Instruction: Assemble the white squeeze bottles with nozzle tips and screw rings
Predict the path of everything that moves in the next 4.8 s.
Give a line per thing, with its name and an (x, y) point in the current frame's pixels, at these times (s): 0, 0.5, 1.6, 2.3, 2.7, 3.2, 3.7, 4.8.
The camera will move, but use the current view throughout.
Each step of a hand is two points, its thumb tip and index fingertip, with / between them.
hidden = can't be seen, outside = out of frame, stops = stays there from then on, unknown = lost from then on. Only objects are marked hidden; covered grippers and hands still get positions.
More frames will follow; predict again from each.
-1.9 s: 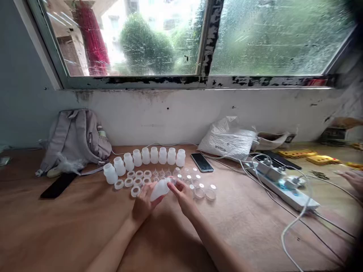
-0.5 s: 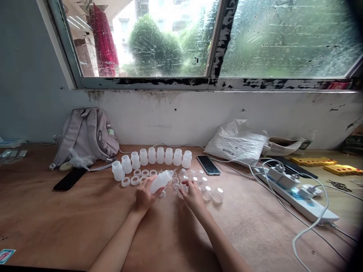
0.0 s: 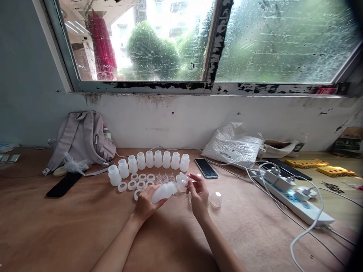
white bottle with nozzle and ring: (163, 193) (166, 194) (169, 196) (100, 182) stops
clear dome cap: (182, 182) (181, 186) hidden (90, 178) (99, 173) stops
white screw ring: hidden hidden hidden (148, 196) (148, 196) (148, 196) (148, 195) (165, 188)
clear nozzle tip: (160, 198) (160, 198) (160, 198) (160, 198) (160, 198) (159, 199) (168, 195) (169, 186)
left hand: (165, 198)/(161, 186) (166, 201)/(163, 188) (171, 203)/(168, 189) (111, 183)/(103, 182) (111, 185)/(102, 182) (140, 193)/(140, 190) (152, 196)/(150, 196) (170, 188)/(167, 179)
right hand: (190, 180)/(190, 175) (182, 183)/(180, 178) unknown

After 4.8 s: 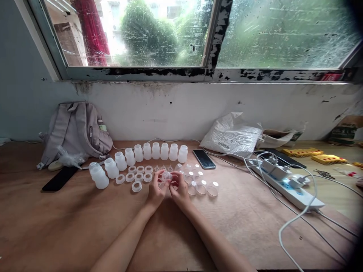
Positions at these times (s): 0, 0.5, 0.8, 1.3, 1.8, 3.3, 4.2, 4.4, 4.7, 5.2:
white screw ring: (163, 180) (167, 178) (169, 179) (169, 181) (170, 184) (165, 179) (162, 182) (161, 184) stops
clear nozzle tip: (167, 178) (169, 178) (170, 179) (170, 182) hidden (166, 180) (163, 182) stops
left hand: (169, 180)/(165, 171) (166, 178)/(163, 172) (167, 180)/(170, 176) (166, 181)/(171, 176) (166, 186)/(170, 182) (162, 180)/(165, 175) (163, 179)/(163, 179) (156, 179)/(153, 171) (112, 178)/(86, 173) (105, 182)/(93, 176)
right hand: (170, 182)/(171, 174) (170, 179)/(172, 175) (169, 179)/(172, 179) (168, 181)/(171, 185) (167, 184)/(173, 190) (167, 182)/(169, 186) stops

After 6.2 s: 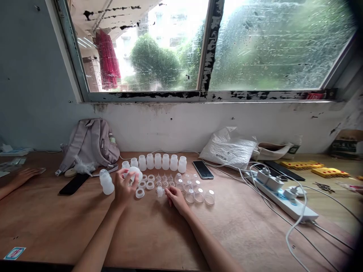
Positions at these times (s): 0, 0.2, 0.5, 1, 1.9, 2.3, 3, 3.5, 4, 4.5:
white plastic bottle: (134, 176) (150, 188) (157, 193) (159, 193) (159, 195) (159, 196) (159, 197) (159, 201) (160, 200) (162, 196)
white screw ring: (160, 192) (162, 188) (165, 185) (167, 187) (167, 189) (167, 192) (167, 192) (166, 190) (166, 187) (168, 188)
clear nozzle tip: (164, 191) (166, 188) (168, 186) (172, 186) (172, 188) (171, 189) (171, 189) hidden hidden hidden
left hand: (137, 175)/(135, 173) (152, 186)/(153, 184) (162, 194)/(155, 182) (163, 199)/(161, 187) (162, 200)/(161, 186) (163, 202)/(163, 188) (163, 202)/(163, 189) (163, 196)/(165, 192) (164, 195)/(166, 193) (167, 201)/(164, 188)
right hand: (165, 189)/(169, 195) (168, 187)/(169, 193) (170, 185)/(170, 189) (175, 183)/(174, 184) (173, 184)/(176, 190) (172, 184)/(180, 195) (172, 183)/(178, 191) (167, 191)/(167, 186) (168, 187)/(166, 182) (166, 190)/(165, 183)

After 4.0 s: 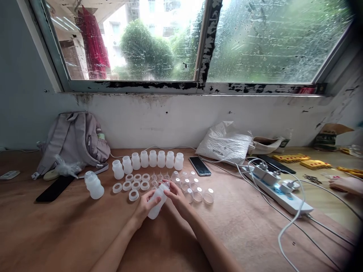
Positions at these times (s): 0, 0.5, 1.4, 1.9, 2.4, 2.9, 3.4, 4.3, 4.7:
white plastic bottle: (157, 204) (158, 199) (153, 192) (159, 198) (159, 197) (159, 198) (160, 198) (162, 201) (159, 199)
white screw ring: (163, 190) (166, 190) (157, 183) (165, 190) (167, 189) (167, 190) (167, 190) (169, 194) (158, 194)
clear nozzle tip: hidden hidden (160, 178) (169, 186) (170, 185) hidden hidden hidden hidden
clear dome cap: (178, 183) (178, 183) (177, 181) (177, 179) (171, 184) (171, 186) (171, 186) (172, 190) (158, 189)
left hand: (162, 199)/(163, 195) (165, 205)/(161, 190) (158, 197)/(153, 186) (163, 204)/(161, 193) (165, 204)/(162, 195) (164, 204)/(162, 195) (165, 205)/(162, 193) (165, 207)/(162, 194) (159, 209)/(159, 197)
right hand: (166, 190)/(163, 184) (164, 194)/(162, 185) (176, 186)/(179, 178) (182, 180)/(181, 173) (173, 184)/(171, 178) (173, 184)/(172, 180) (172, 185)/(171, 184) (171, 192)/(173, 184) (160, 201)/(158, 190)

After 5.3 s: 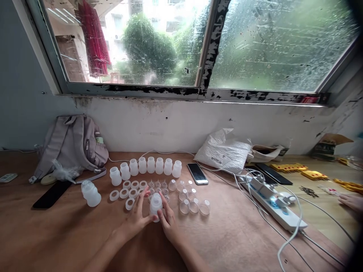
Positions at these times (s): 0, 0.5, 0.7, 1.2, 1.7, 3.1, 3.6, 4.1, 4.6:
white plastic bottle: (156, 209) (141, 199) (119, 185) (102, 184) stops
white screw ring: (156, 203) (139, 192) (117, 177) hidden hidden hidden hidden hidden hidden
clear dome cap: (156, 199) (137, 187) (114, 172) (99, 173) (98, 174) stops
white screw ring: (130, 204) (130, 204) (130, 204) (130, 204) (130, 204) (149, 208) (156, 206) (160, 205) (161, 208)
clear nozzle tip: hidden hidden (160, 199) (160, 199) (160, 199) (157, 206) (158, 204) (160, 206) (160, 209)
left hand: (155, 215)/(150, 188) (139, 188)/(139, 183) (117, 171)/(115, 167) (103, 172)/(101, 170) (102, 173)/(100, 170) (150, 212)/(152, 202) (154, 198)/(155, 201) (158, 206)/(159, 203) (157, 212)/(161, 206)
right hand: (159, 210)/(160, 193) (160, 208)/(164, 191) (161, 207)/(165, 191) (161, 206)/(164, 192) (161, 205)/(161, 195) (157, 205)/(155, 209) (159, 207)/(157, 199) (161, 205)/(163, 206) (162, 208)/(164, 209)

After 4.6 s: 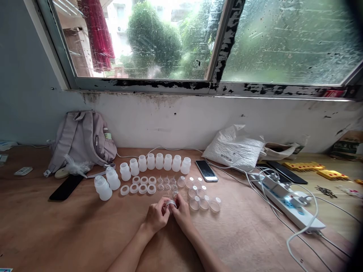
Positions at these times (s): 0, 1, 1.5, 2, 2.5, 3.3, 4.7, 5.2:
white plastic bottle: (125, 172) (125, 172) (128, 174) (156, 199) (160, 200) (159, 198) (157, 201) (156, 200)
white screw ring: (171, 204) (162, 201) (163, 201) (166, 201) (169, 196) (174, 196) (170, 201) (169, 199)
clear nozzle tip: (172, 205) (166, 202) (167, 202) (170, 202) (174, 197) (179, 196) (175, 199) (174, 198)
left hand: (168, 208)/(172, 202) (149, 188)/(151, 184) (131, 172)/(130, 170) (155, 195)/(152, 188) (165, 206)/(161, 193) (157, 195)/(156, 191) (153, 192)/(156, 194) (152, 191)/(155, 193)
right hand: (172, 204)/(175, 205) (168, 201)/(168, 206) (169, 201)/(169, 206) (172, 199)/(172, 200) (176, 197)/(176, 196) (183, 194)/(182, 194) (178, 195)/(182, 209) (176, 196)/(179, 207)

